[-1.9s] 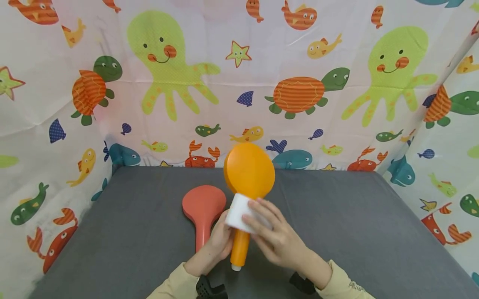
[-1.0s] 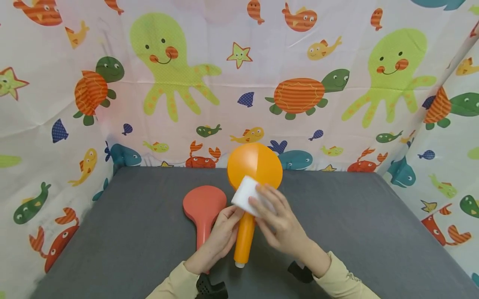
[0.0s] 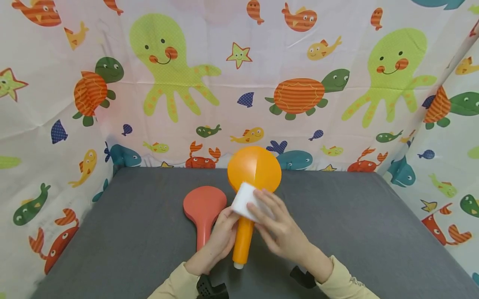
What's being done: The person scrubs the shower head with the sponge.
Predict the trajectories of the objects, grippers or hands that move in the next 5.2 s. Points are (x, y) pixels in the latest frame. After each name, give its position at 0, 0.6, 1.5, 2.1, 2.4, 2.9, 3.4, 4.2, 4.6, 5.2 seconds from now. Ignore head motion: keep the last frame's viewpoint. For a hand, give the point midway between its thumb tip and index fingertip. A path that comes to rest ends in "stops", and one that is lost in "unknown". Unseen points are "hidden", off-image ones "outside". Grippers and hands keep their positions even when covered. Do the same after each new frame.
orange shower head: (254, 179) (253, 202) (246, 206) (248, 189) (246, 204) (242, 198) (241, 200) (244, 200) (249, 208) (254, 218)
white sponge: (248, 202) (265, 182) (258, 193) (247, 213) (263, 195) (245, 238) (256, 216) (254, 252) (284, 235) (286, 242)
left hand: (251, 205) (255, 206) (250, 205) (246, 206) (251, 207) (244, 202) (247, 202) (251, 205) (255, 211) (260, 224)
right hand: (254, 216) (266, 198) (258, 208) (252, 228) (259, 211) (250, 246) (258, 219) (256, 264) (285, 236) (285, 244)

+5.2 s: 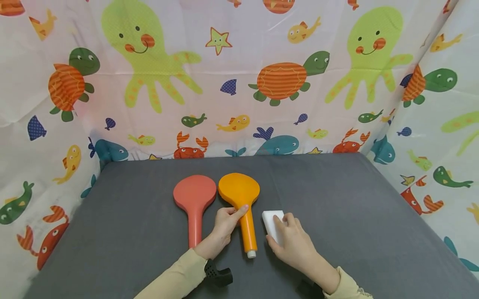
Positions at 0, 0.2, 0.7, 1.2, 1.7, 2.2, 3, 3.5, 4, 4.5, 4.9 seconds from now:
coral red shower head: (195, 209) (195, 209) (195, 209) (195, 209) (194, 210) (194, 208) (234, 172) (220, 201) (218, 199) (232, 163) (221, 196)
white sponge: (273, 224) (273, 225) (273, 226) (273, 231) (271, 225) (270, 224) (207, 186) (240, 143) (223, 150) (203, 177) (233, 143)
left hand: (249, 209) (249, 211) (245, 215) (207, 199) (198, 217) (201, 211) (222, 209) (224, 211) (222, 208) stops
right hand: (272, 226) (271, 227) (270, 229) (275, 221) (267, 228) (269, 229) (213, 199) (234, 156) (225, 164) (214, 182) (231, 157)

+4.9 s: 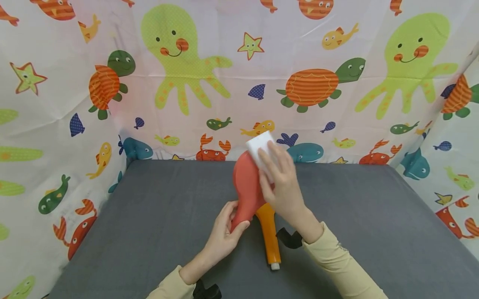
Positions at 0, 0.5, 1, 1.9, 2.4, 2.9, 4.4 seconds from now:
coral red shower head: (249, 203) (249, 203) (255, 172) (248, 198) (242, 200) (253, 172) (260, 178)
white sponge: (263, 149) (267, 148) (273, 151) (283, 156) (251, 183) (236, 189) (230, 193)

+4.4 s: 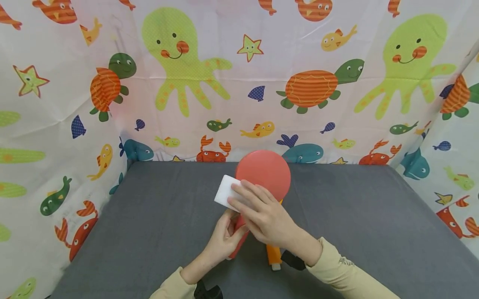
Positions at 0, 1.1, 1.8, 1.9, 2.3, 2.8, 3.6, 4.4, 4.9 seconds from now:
coral red shower head: (260, 179) (245, 201) (241, 203) (238, 213) (246, 205) (242, 204) (242, 198) (250, 202) (254, 203)
white sponge: (231, 194) (267, 165) (257, 178) (245, 194) (276, 156) (259, 182) (282, 166) (291, 158) (293, 165)
left hand: (251, 215) (246, 210) (243, 211) (243, 210) (247, 216) (245, 213) (244, 209) (246, 212) (247, 212)
right hand: (239, 202) (267, 184) (259, 194) (252, 206) (278, 168) (263, 195) (285, 170) (295, 161) (299, 167)

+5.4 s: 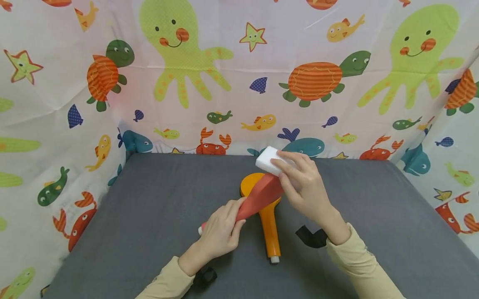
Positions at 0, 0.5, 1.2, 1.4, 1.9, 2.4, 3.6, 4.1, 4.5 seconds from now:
coral red shower head: (254, 203) (254, 202) (252, 203) (247, 207) (246, 207) (251, 204) (253, 202) (241, 195) (245, 201)
white sponge: (272, 162) (286, 157) (275, 165) (254, 183) (254, 183) (273, 164) (289, 162) (279, 172) (267, 175)
right hand: (279, 167) (291, 163) (275, 176) (258, 194) (254, 195) (267, 177) (285, 172) (277, 186) (265, 192)

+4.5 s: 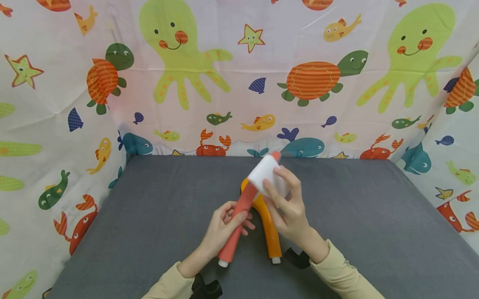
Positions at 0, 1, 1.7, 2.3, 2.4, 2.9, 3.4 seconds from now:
coral red shower head: (245, 202) (253, 209) (249, 203) (247, 203) (250, 203) (251, 209) (255, 211)
white sponge: (266, 175) (255, 175) (258, 181) (266, 174) (268, 173) (251, 177) (259, 172)
left hand: (249, 209) (256, 218) (248, 213) (249, 213) (249, 215) (252, 218) (253, 220)

